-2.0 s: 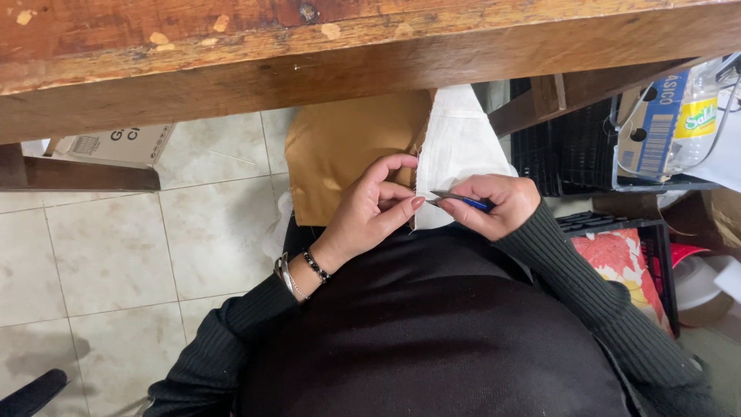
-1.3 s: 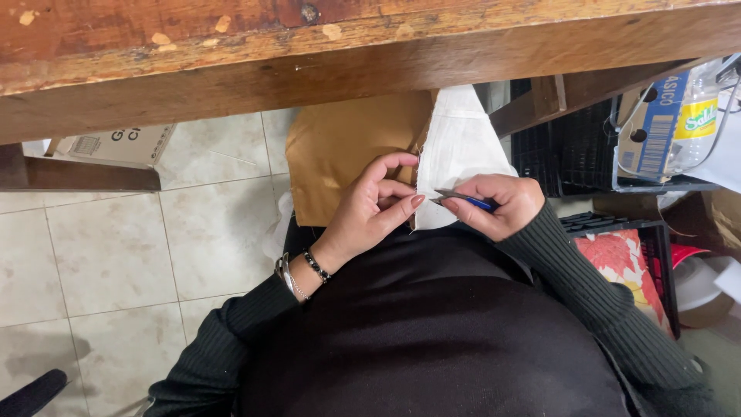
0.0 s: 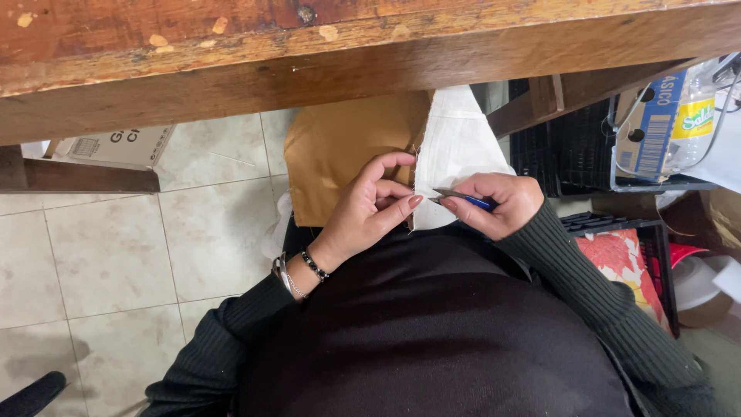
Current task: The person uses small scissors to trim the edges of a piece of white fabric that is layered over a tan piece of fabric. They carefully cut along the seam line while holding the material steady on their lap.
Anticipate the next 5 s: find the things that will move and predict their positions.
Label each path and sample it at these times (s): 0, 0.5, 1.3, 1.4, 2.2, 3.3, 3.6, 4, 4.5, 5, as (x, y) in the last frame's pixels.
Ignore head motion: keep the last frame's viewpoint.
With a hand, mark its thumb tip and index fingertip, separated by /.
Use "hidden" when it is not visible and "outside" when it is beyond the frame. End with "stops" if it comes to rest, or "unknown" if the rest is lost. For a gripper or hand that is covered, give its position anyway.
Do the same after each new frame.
small blue-handled thread scissors: (463, 199) (458, 197) (463, 198) (463, 198) (461, 199) (456, 197) (455, 196) (442, 185) (448, 197) (449, 204)
left hand: (417, 200)/(410, 159) (416, 202)/(412, 161) (418, 201)/(412, 161) (418, 201)/(412, 161) (417, 201)/(411, 161) (421, 215)/(416, 165) (421, 222)/(418, 173) (406, 222)/(404, 182) (406, 199)/(406, 200) (407, 202)/(408, 207)
right hand: (445, 198)/(453, 202) (439, 198)/(449, 202) (446, 198)/(454, 202) (446, 198)/(454, 202) (443, 198)/(453, 202) (439, 196)/(445, 204) (436, 195)/(442, 205) (427, 182)/(431, 196) (433, 194)/(440, 205) (428, 202)/(437, 210)

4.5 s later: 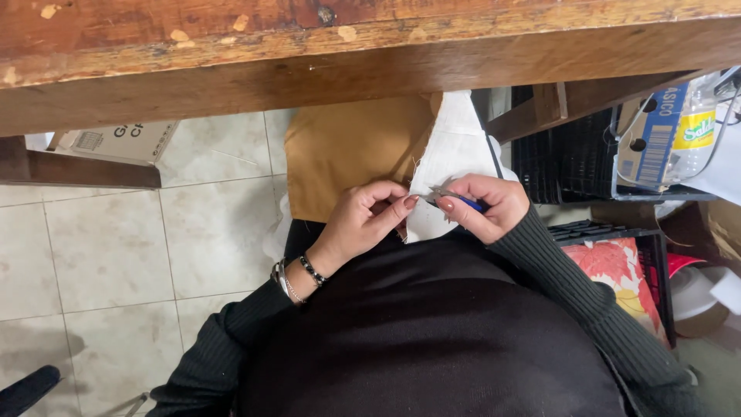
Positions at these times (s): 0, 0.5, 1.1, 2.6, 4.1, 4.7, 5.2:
left hand: (412, 200)/(412, 201) (414, 203)/(414, 208) (413, 204)/(413, 211) (416, 219)/(412, 207) stops

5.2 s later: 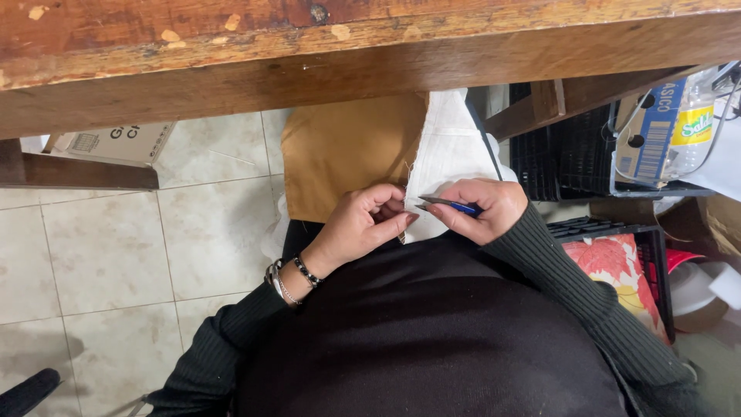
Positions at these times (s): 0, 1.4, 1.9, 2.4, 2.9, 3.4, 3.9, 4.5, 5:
small blue-handled thread scissors: (450, 205) (459, 197) (461, 195) (470, 193) (412, 139) (461, 174) (461, 198) stops
left hand: (414, 220)/(409, 205) (425, 209)/(430, 181) (414, 205)/(417, 152) (422, 213)/(391, 176) (448, 214)/(417, 208) (436, 231)/(416, 221) (409, 185)/(414, 191) (412, 203)/(413, 203) (413, 205)/(413, 208)
right hand: (427, 205)/(437, 210) (440, 196)/(446, 205) (441, 193)/(450, 203) (452, 191)/(453, 197) (396, 140)/(396, 135) (448, 177)/(445, 174) (449, 199)/(450, 199) (442, 196)/(447, 203) (439, 201)/(447, 209)

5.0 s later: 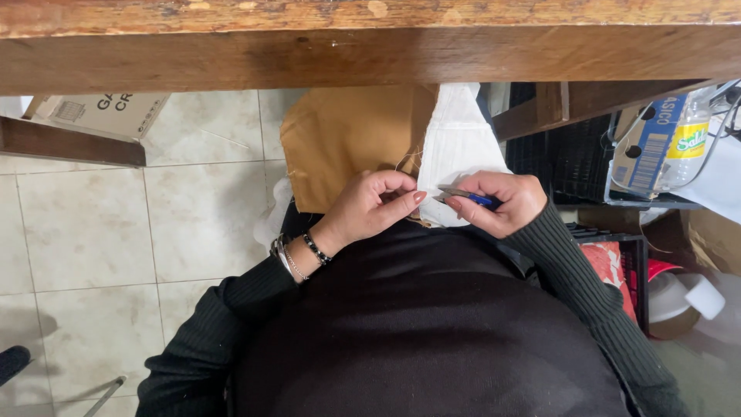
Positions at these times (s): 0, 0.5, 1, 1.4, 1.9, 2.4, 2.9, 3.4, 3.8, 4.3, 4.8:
small blue-handled thread scissors: (468, 197) (464, 199) (463, 199) (464, 199) (466, 198) (461, 199) (460, 197) (451, 201) (471, 178) stops
right hand: (449, 196)/(457, 204) (446, 196)/(455, 206) (445, 198)/(453, 206) (443, 198)/(451, 206) (450, 196)/(457, 204) (442, 199)/(451, 204) (441, 198)/(447, 202) (428, 206)/(432, 187) (453, 188)/(461, 157) (446, 185)/(455, 157) (444, 185)/(453, 157)

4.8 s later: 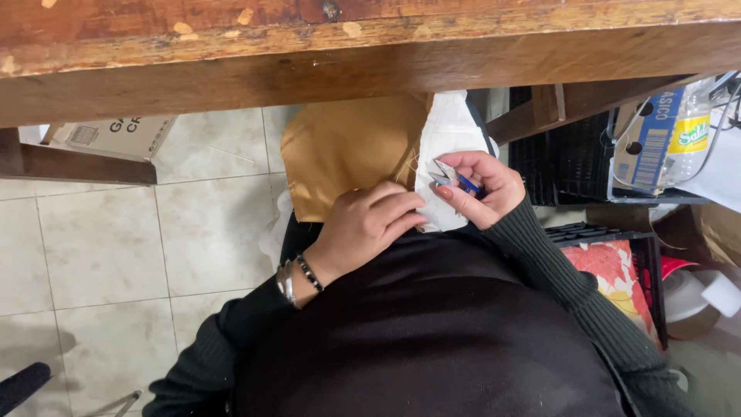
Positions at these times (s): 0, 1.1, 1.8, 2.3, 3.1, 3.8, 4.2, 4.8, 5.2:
small blue-handled thread scissors: (459, 181) (461, 183) (458, 197) (458, 197) (455, 202) (460, 194) stops
left hand: (422, 215)/(425, 201) (400, 192)/(398, 191) (423, 206)/(431, 178) (421, 206)/(426, 178) (419, 207)/(424, 177) (418, 204)/(422, 176) (418, 203)/(423, 176) (414, 207)/(420, 176) (417, 199)/(422, 174)
right hand: (437, 189)/(444, 161) (441, 191)/(447, 164) (436, 203)/(443, 194) (436, 202)/(445, 197) (432, 207)/(439, 203) (437, 200)/(445, 196) stops

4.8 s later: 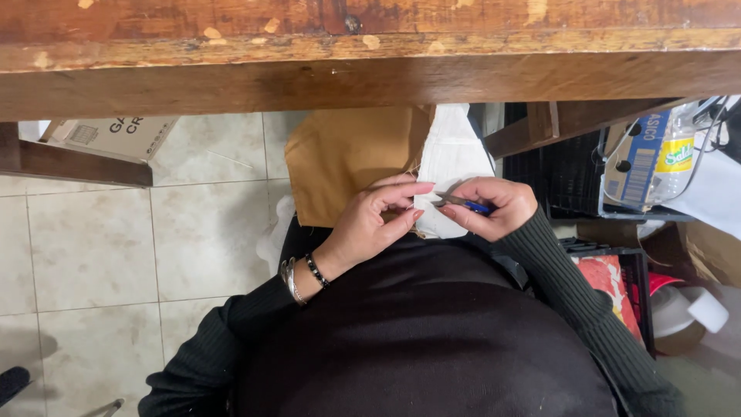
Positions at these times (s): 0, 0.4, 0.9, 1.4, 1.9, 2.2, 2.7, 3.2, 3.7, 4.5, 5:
left hand: (418, 215)/(424, 185) (420, 206)/(427, 183) (419, 210)/(425, 185) (419, 210)/(424, 185) (420, 210)/(425, 186) (419, 210)/(426, 185) (421, 210)/(425, 185) (419, 210)/(426, 185) (423, 209)/(427, 184) (419, 201)/(426, 179) (420, 200)/(427, 180)

